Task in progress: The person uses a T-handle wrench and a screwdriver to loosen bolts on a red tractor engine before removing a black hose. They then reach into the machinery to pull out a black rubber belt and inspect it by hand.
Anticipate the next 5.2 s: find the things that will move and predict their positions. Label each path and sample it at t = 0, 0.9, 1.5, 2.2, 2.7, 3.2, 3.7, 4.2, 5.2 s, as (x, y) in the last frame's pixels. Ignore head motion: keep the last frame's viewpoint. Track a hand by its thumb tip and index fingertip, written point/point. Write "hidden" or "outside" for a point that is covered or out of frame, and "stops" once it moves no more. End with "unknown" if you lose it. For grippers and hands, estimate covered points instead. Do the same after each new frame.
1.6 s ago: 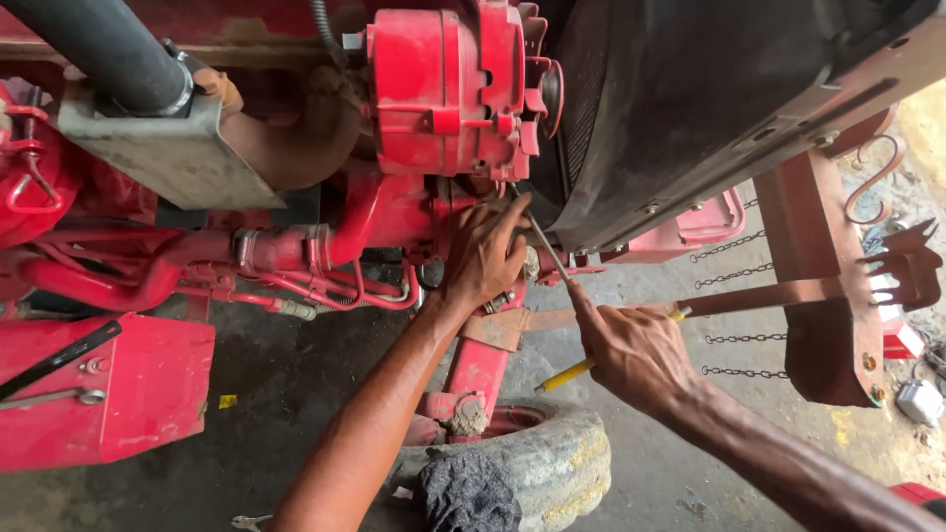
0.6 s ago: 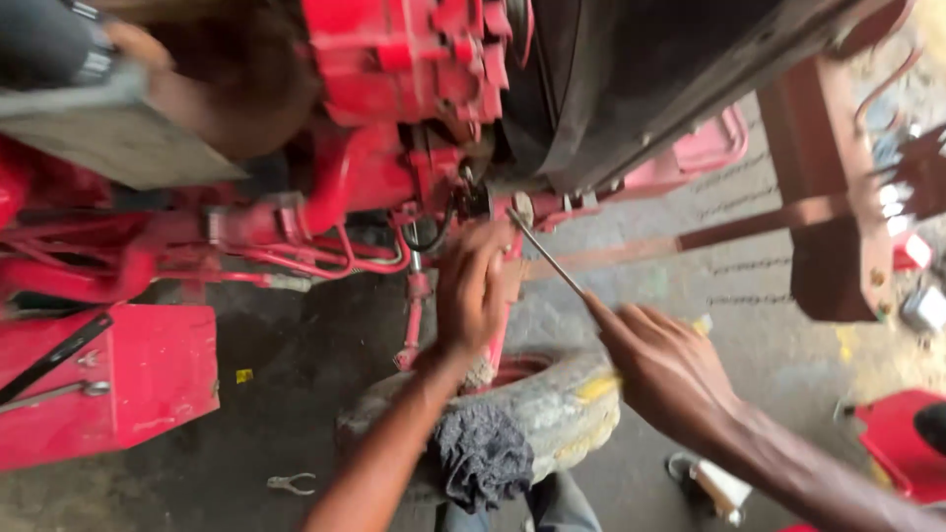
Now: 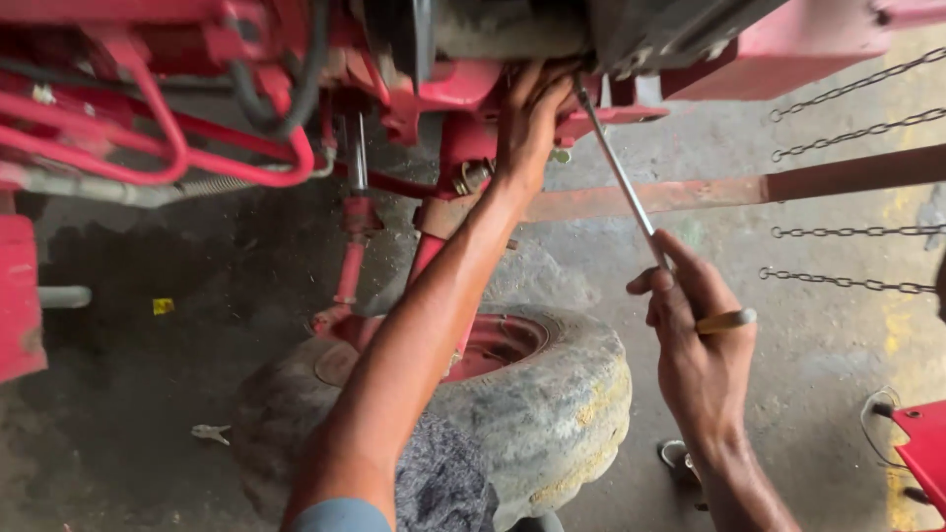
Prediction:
T-handle wrench with yellow handle: (639, 216) (631, 205) (604, 205) (586, 228) (601, 215) (619, 213) (614, 220) (613, 222) (609, 228)
left hand: (561, 81)/(570, 62) (554, 70)/(554, 41) (548, 72)/(547, 42) (573, 74)/(566, 47) (592, 156)/(602, 173) (606, 173)/(616, 188) (603, 172)/(612, 187) (609, 172)/(623, 192) (603, 165)/(624, 189)
right hand: (659, 276)/(661, 236) (649, 261)/(652, 224) (615, 277)/(620, 226) (664, 327)/(710, 292) (613, 283)/(614, 264) (611, 309)/(641, 262) (640, 320)/(691, 269) (658, 320)/(715, 269) (655, 288)/(679, 266)

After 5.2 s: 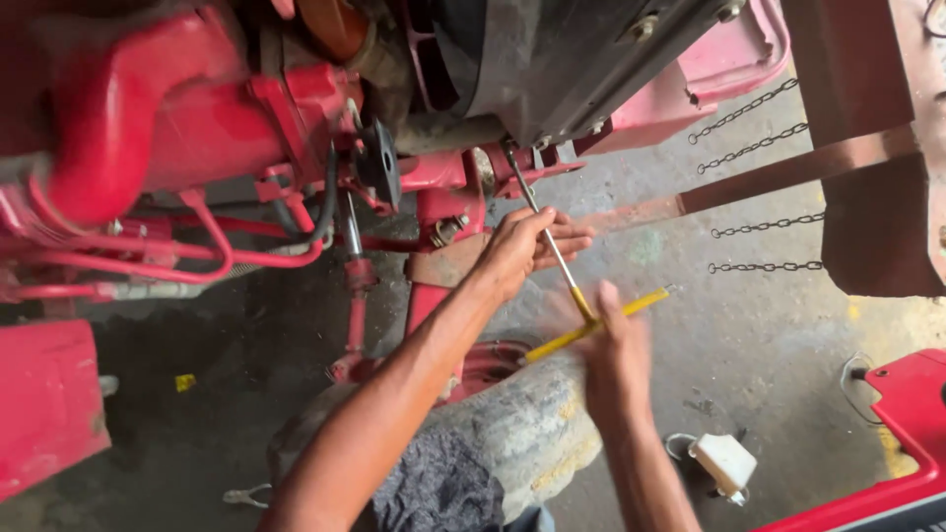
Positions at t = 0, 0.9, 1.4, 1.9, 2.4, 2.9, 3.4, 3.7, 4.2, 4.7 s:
T-handle wrench with yellow handle: (559, 257) (550, 265) (553, 270) (554, 268) (535, 268) (549, 265) (549, 255) (552, 252) (539, 253) (545, 246)
left hand: (544, 208)/(565, 223) (541, 220)/(560, 236) (540, 215)/(557, 231) (543, 220)/(557, 235) (531, 220)/(548, 235) (542, 212)/(549, 214) (514, 167)/(524, 166) (512, 165)/(524, 159) (505, 177)/(514, 170) (504, 168)/(511, 158)
right hand: (600, 300)/(619, 278) (563, 308)/(575, 267) (608, 341)/(606, 287) (627, 312)/(635, 300) (541, 314)/(545, 283) (578, 284)/(545, 267) (559, 297)/(564, 268) (558, 303)/(565, 269) (552, 303)/(558, 274) (558, 308)/(559, 257)

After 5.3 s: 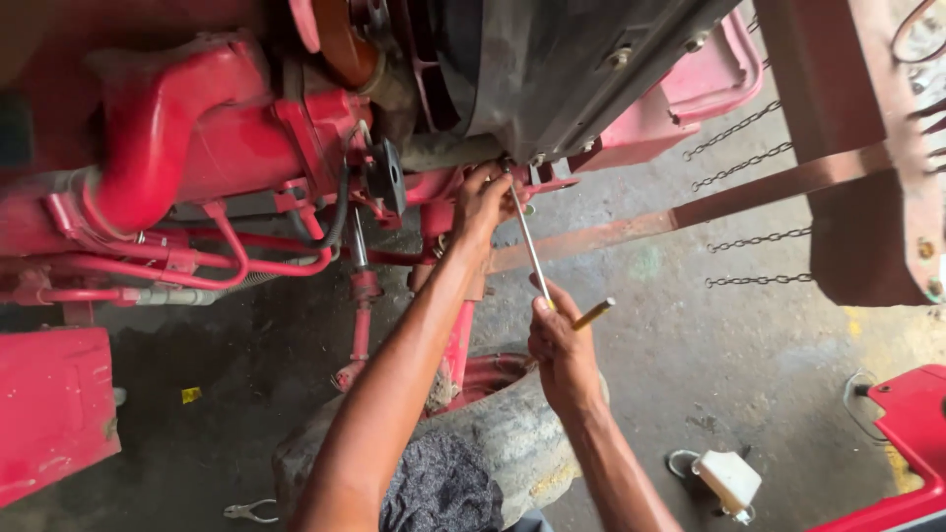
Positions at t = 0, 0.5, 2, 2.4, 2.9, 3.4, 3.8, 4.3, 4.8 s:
left hand: (506, 178)/(511, 177) (507, 179)/(518, 178) (507, 178)/(519, 171) (508, 180)/(520, 171) (470, 179)/(476, 164) (474, 178)/(481, 166) (509, 186)/(517, 178) (504, 180)/(515, 171) (473, 180)/(473, 163)
right hand: (542, 307)/(535, 282) (546, 313)/(554, 281) (534, 324)/(552, 274) (524, 328)/(548, 277) (549, 317)/(553, 277) (529, 322)/(553, 270) (534, 342)/(549, 274) (558, 327)/(548, 264) (562, 326)/(549, 271)

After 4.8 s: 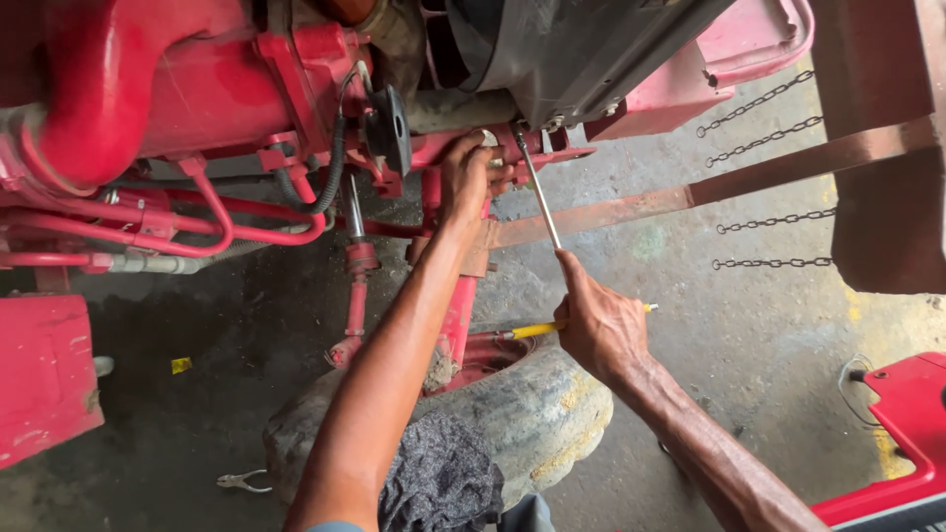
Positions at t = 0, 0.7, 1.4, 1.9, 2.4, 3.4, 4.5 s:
T-handle wrench with yellow handle: (553, 235) (549, 255) (547, 236) (540, 235) (545, 229) (546, 238) (541, 242)
left hand: (484, 152)/(483, 135) (523, 168)/(531, 161) (517, 142)/(527, 145) (513, 138)/(524, 143) (502, 140)/(513, 133) (519, 153)/(530, 159) (509, 172)/(515, 165)
right hand: (574, 308)/(563, 250) (543, 336)/(563, 283) (552, 285)/(561, 265) (544, 292)/(556, 263) (555, 277)/(553, 267) (553, 300)/(561, 266) (531, 317)/(559, 268)

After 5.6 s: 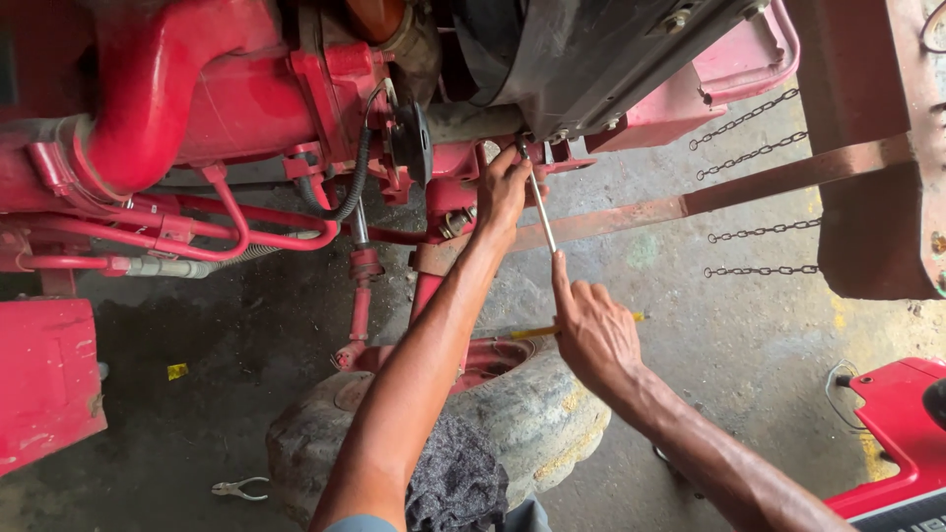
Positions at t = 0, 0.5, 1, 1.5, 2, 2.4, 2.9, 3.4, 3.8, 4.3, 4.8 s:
T-handle wrench with yellow handle: (551, 244) (553, 244) (554, 248) (541, 260) (497, 185) (498, 180) (500, 177) (498, 173) (506, 182) (530, 173) (514, 209)
left hand: (526, 159)/(538, 160) (485, 158)/(487, 144) (501, 168)/(506, 165) (500, 194)/(518, 171) (476, 136)/(490, 112) (472, 127)/(492, 108) (473, 129)/(488, 104) (460, 118)/(490, 110) (458, 122)/(490, 120) (529, 251)/(513, 165) (522, 220)/(523, 229)
right hand: (561, 322)/(565, 253) (568, 312)/(566, 256) (553, 327)/(564, 254) (561, 341)/(559, 315) (516, 253)/(512, 237) (519, 258)/(525, 226) (519, 251)/(523, 222) (520, 248)/(524, 234) (519, 247)/(524, 229) (560, 240)/(563, 203) (520, 333)/(505, 361)

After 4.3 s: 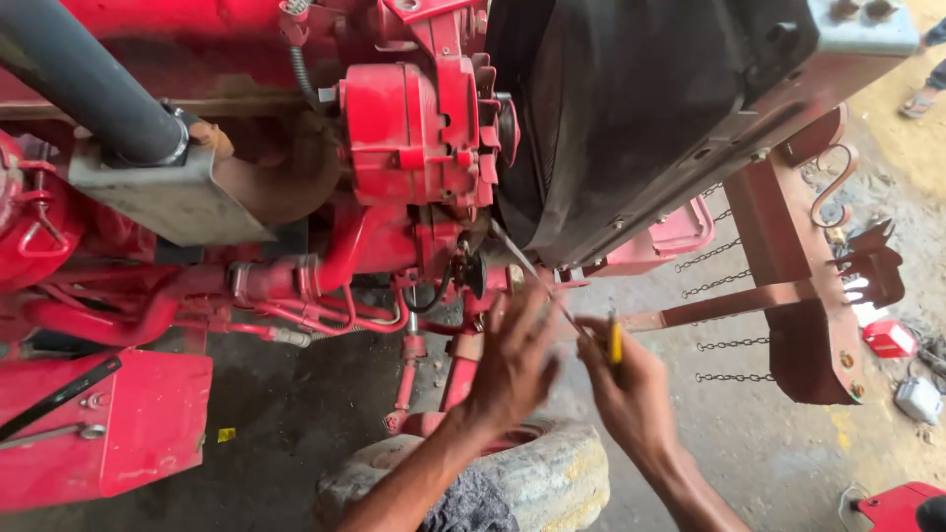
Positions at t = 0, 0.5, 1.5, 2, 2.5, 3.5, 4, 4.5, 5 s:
T-handle wrench with yellow handle: (557, 300) (546, 320) (525, 290) (516, 294) (553, 366) (595, 317) (596, 305) (596, 303) (584, 384)
left hand: (559, 347)/(549, 299) (554, 328)/(554, 333) (459, 222)/(461, 199) (459, 223)/(462, 200) (457, 346)/(467, 335) (513, 257)/(530, 244) (512, 261)/(527, 248) (510, 261)/(522, 251) (515, 291)/(514, 275)
right hand: (578, 341)/(578, 318) (552, 409)/(542, 432) (511, 344)/(496, 358) (504, 347)/(493, 363) (605, 397)/(604, 387) (658, 307)/(650, 290) (666, 307)/(646, 284) (660, 294)/(649, 281) (658, 411)/(650, 405)

